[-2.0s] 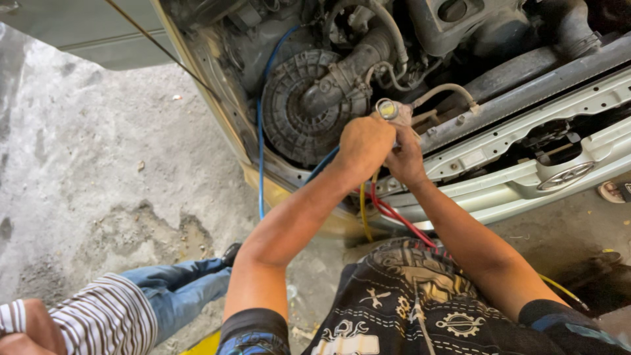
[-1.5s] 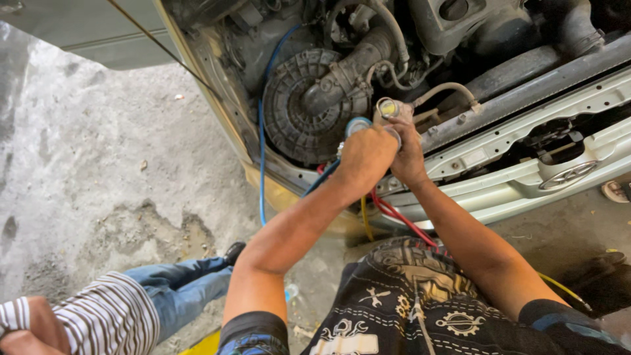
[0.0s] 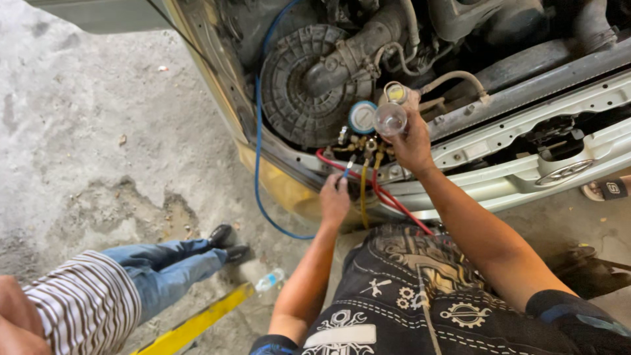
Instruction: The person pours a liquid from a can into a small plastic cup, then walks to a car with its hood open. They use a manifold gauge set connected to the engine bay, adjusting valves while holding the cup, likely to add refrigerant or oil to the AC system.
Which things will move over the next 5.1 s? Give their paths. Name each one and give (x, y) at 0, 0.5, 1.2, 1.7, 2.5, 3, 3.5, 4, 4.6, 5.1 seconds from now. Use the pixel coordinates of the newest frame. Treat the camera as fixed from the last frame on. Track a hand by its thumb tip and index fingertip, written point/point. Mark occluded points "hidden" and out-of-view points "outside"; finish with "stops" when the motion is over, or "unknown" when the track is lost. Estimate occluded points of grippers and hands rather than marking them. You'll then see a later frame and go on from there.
left hand: (344, 177)/(342, 173) (348, 174)/(346, 170) (357, 165)/(351, 161) (361, 157)/(357, 149) (359, 156)/(359, 154) (359, 155)/(361, 154) (358, 153)/(361, 154) (357, 156)/(359, 156) (360, 156)/(355, 157) (360, 158)/(354, 160)

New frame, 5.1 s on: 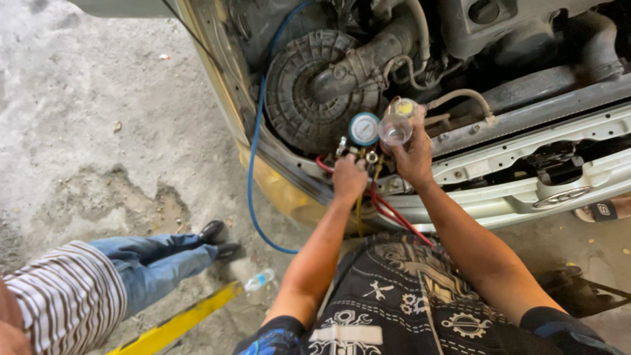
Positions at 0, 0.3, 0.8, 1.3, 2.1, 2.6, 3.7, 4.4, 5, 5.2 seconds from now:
clear plastic cup: (395, 130) (396, 130) (393, 133) (395, 133) (393, 133) (390, 134) (475, 347) outside outside outside
left hand: (363, 160)/(356, 162) (359, 160)/(361, 165) (363, 167)/(358, 168) (362, 160)/(359, 168) (358, 158)/(356, 163) (360, 161)/(357, 163) (364, 157)/(360, 148) (374, 164)/(371, 141) (371, 201)/(359, 165) (397, 302)/(404, 263)
right hand: (389, 138)/(398, 124) (391, 140)/(400, 122) (389, 142)/(397, 130) (391, 140)/(400, 125) (388, 141)/(397, 127) (387, 143)/(396, 130) (453, 336)/(477, 336) outside outside outside

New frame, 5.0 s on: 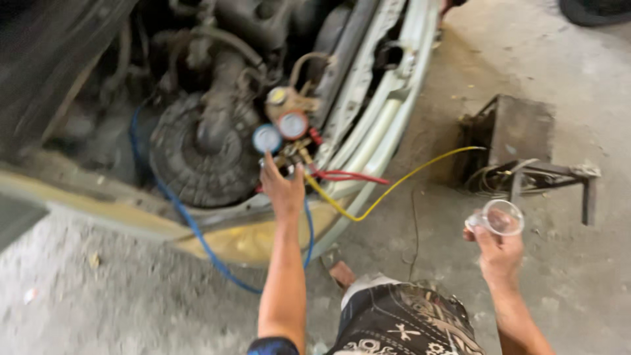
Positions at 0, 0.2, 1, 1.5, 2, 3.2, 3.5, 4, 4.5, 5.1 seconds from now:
clear plastic cup: (497, 219) (507, 228) outside outside outside outside outside outside hidden hidden
left hand: (301, 168)/(268, 154) (387, 207)/(363, 179) (613, 304)/(619, 284) outside outside outside outside (558, 293)/(554, 281) outside (437, 304)/(426, 297)
right hand: (480, 226)/(486, 213) (492, 235)/(499, 221) outside outside outside outside outside outside (382, 279)/(375, 271) (427, 237)/(418, 231)

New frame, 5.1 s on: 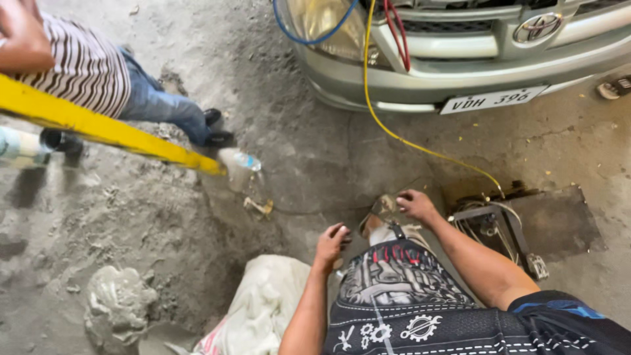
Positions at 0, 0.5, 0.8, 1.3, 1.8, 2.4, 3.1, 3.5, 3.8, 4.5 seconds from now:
left hand: (342, 227)/(342, 223) (319, 153)/(319, 152) (349, 102)/(348, 100) outside (369, 11)/outside (365, 4)/outside (354, 19)/(357, 6) unknown
right hand: (394, 197)/(395, 192) (395, 145)/(394, 140) (435, 147)/(436, 144) (417, 84)/(423, 86) (391, 29)/(402, 30) (388, 35)/(397, 39) (357, 21)/(366, 29) (354, 17)/(365, 25) (359, 30)/(370, 37) (373, 34)/(386, 38)

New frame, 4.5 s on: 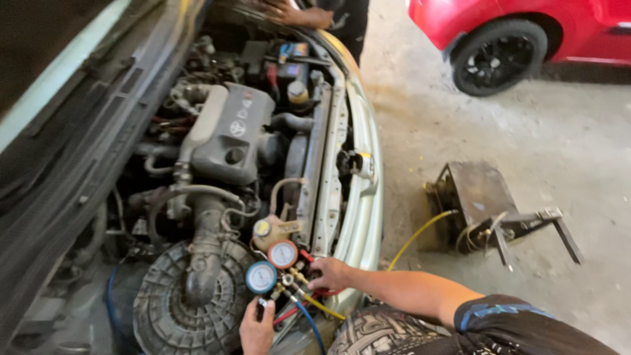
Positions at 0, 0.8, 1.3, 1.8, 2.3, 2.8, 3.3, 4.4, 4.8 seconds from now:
left hand: (270, 304)/(259, 298) (269, 300)/(259, 293) (269, 299)/(258, 293) (268, 298)/(258, 292) (268, 298)/(257, 291) (269, 295)/(256, 288) (266, 289)/(251, 283) stops
right hand: (311, 288)/(312, 273) (309, 285)/(309, 272) (309, 285)/(310, 271) (309, 283)/(310, 270) (308, 282)/(310, 268) (309, 279)/(310, 267) (308, 273)/(310, 263) stops

